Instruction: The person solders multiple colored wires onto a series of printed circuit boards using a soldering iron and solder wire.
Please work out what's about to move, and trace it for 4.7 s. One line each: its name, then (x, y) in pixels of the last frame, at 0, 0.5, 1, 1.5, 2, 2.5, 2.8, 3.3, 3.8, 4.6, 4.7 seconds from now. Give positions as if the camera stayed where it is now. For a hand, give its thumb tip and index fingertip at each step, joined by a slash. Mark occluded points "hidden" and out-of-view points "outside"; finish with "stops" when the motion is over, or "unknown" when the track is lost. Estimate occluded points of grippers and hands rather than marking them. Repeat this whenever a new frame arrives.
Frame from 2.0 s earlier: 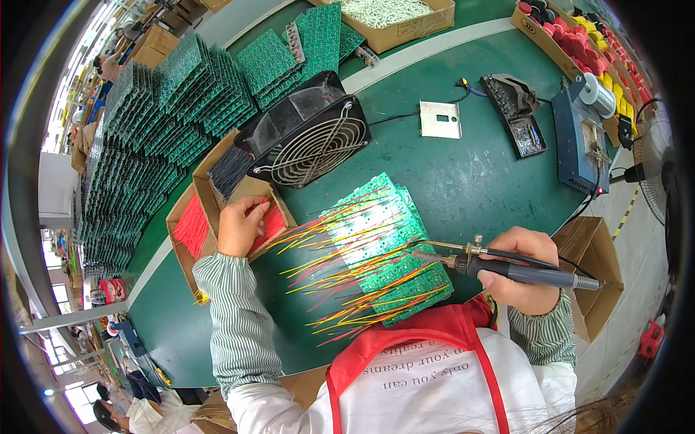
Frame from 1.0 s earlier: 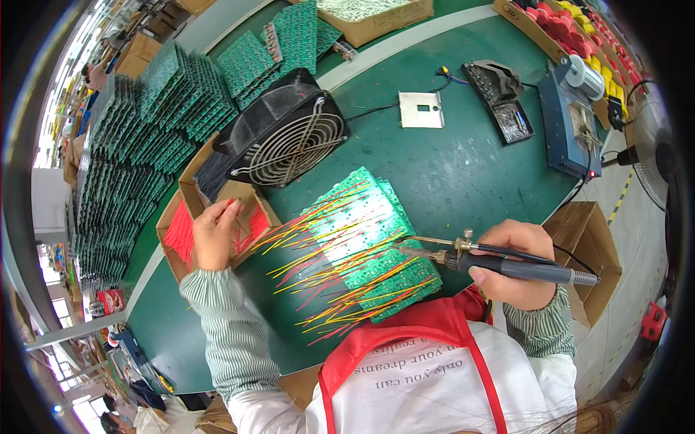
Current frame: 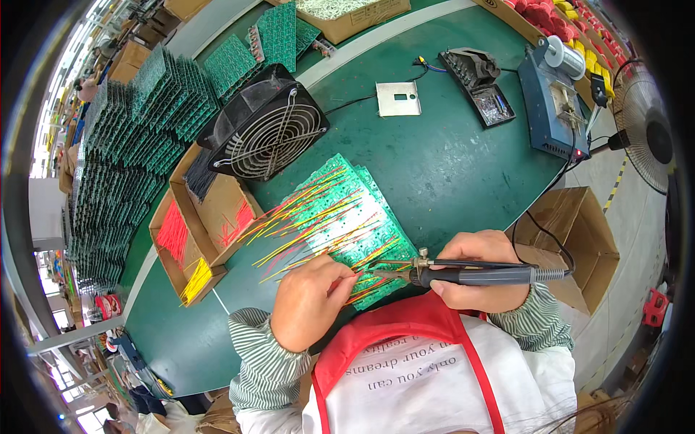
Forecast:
grey soldering iron with solder feeder: (467, 277) (475, 276) (489, 269) (494, 266) (506, 260) (503, 259) (500, 259) (510, 268) (469, 314) (470, 311) (475, 311)
small bunch of red wires: (339, 282) (336, 283) (356, 270) (356, 271) (374, 258) (370, 259) (371, 259) (360, 262) (337, 314) (336, 314) (320, 317)
left hand: (352, 281)/(347, 277) (348, 278)/(342, 275) (371, 268)/(365, 264) (371, 268)/(365, 264) (380, 259)/(376, 256) (382, 257)/(375, 254) (383, 257)/(376, 255) (368, 263)/(362, 260) (355, 312)/(349, 308) (349, 311)/(346, 305) (338, 308)/(337, 302)
right hand: (438, 286)/(444, 271) (451, 285)/(458, 268) (461, 278)/(469, 262) (464, 275)/(471, 259) (479, 266)/(488, 251) (476, 265)/(484, 250) (474, 266)/(480, 248) (485, 274)/(493, 258) (442, 325)/(448, 308) (443, 322)/(450, 306) (448, 321)/(455, 305)

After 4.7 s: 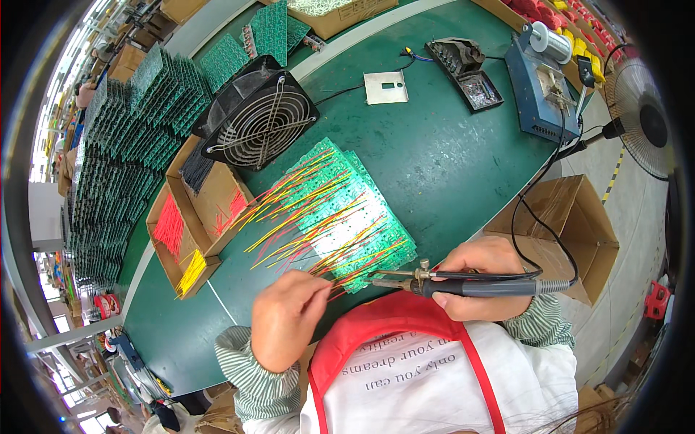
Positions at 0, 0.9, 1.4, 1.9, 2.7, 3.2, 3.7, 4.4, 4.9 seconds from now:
grey soldering iron with solder feeder: (469, 288) (477, 281) (495, 273) (492, 270) (509, 263) (511, 261) (514, 258) (515, 253) (507, 220)
left hand: (329, 291)/(327, 285) (361, 283)/(357, 280) (373, 273)/(369, 269) (377, 272)/(371, 268) (393, 259)/(388, 256) (394, 257)/(387, 256) (383, 263)/(379, 261) (384, 264)/(379, 262) (264, 239)/(259, 238)
right hand: (441, 300)/(448, 282) (451, 290)/(458, 276) (469, 283)/(475, 267) (466, 278)/(473, 262) (485, 270)/(492, 254) (487, 267)/(494, 251) (489, 265)/(496, 249) (490, 259)/(497, 242) (481, 226)/(486, 210)

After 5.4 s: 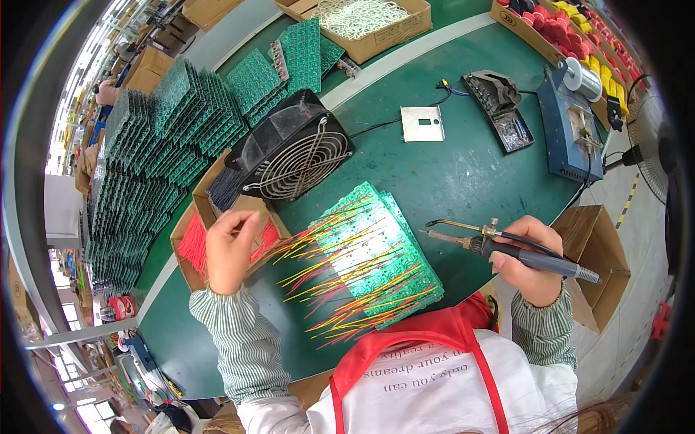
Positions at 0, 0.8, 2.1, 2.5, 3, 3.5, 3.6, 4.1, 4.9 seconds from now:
grey soldering iron with solder feeder: (514, 253) (520, 265) (488, 247) (485, 242) (481, 236) (472, 226) (473, 228) (480, 231) (492, 236)
green circuit board with red and yellow wires: (376, 255) (256, 305) (178, 346) (176, 339) stops
left hand: (261, 220)/(259, 215) (203, 320)/(197, 307) (197, 353)/(192, 357) (183, 350)/(178, 348) (189, 265)/(189, 265) (213, 247)/(206, 243) (210, 243)/(205, 240) (202, 243)/(200, 238) (199, 248)/(198, 244)
right hand: (497, 258)/(501, 244) (499, 268)/(503, 255) (472, 248)/(478, 236) unknown

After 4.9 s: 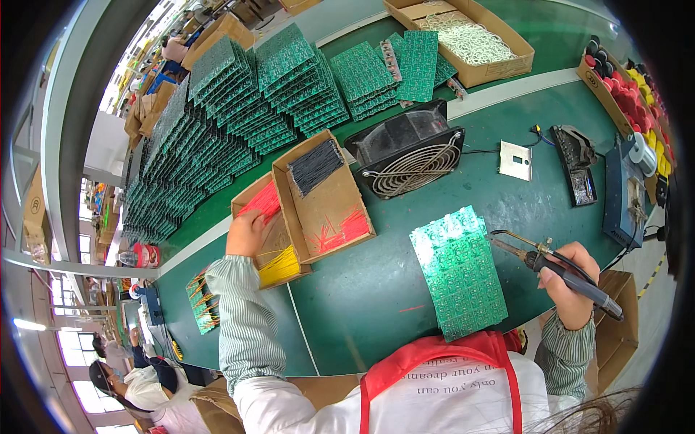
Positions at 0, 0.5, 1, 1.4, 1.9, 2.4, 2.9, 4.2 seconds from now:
grey soldering iron with solder feeder: (560, 272) (559, 274) (540, 268) (521, 265) (512, 259) (517, 257) (531, 262) (534, 256)
bundle of red wires: (258, 214) (236, 251) (364, 242) (399, 246) (399, 245) (400, 244) (330, 218) (419, 237)
left hand: (263, 218)/(262, 214) (268, 238)/(266, 242) (363, 246)/(366, 240) (410, 249)/(404, 246) (412, 250)/(405, 245) (414, 249)/(406, 244) (350, 225)/(345, 219) (428, 242)/(420, 239)
right hand: (546, 271)/(553, 263) (541, 273)/(549, 263) (516, 265)/(524, 254) (496, 266)/(504, 255) (486, 261)/(494, 250) (491, 258)/(497, 247) (505, 260)/(511, 251) (509, 255)/(516, 244)

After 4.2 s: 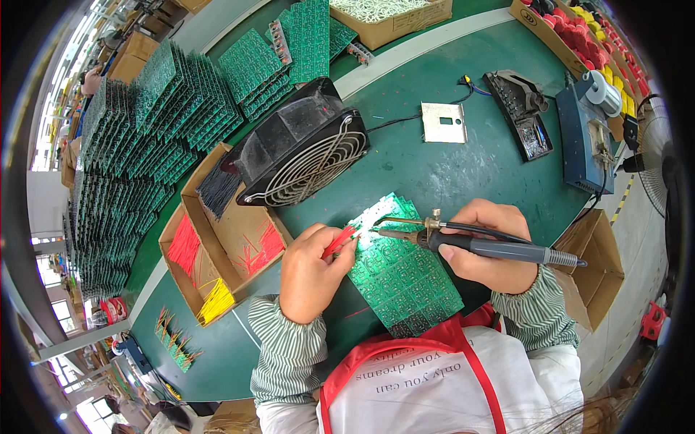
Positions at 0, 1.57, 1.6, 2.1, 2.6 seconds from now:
grey soldering iron with solder feeder: (480, 246) (501, 236) (502, 236) (506, 229) (507, 228)
bundle of red wires: (339, 241) (289, 216) (270, 215) (376, 215) (376, 215)
left hand: (350, 245)/(341, 243) (319, 229)/(314, 222) (292, 227)/(288, 221) (384, 219)/(374, 214) (384, 219)/(375, 214)
right hand: (446, 251)/(454, 235) (471, 240)/(477, 224) (473, 240)/(479, 224) (478, 233)/(483, 218) (478, 232)/(482, 216)

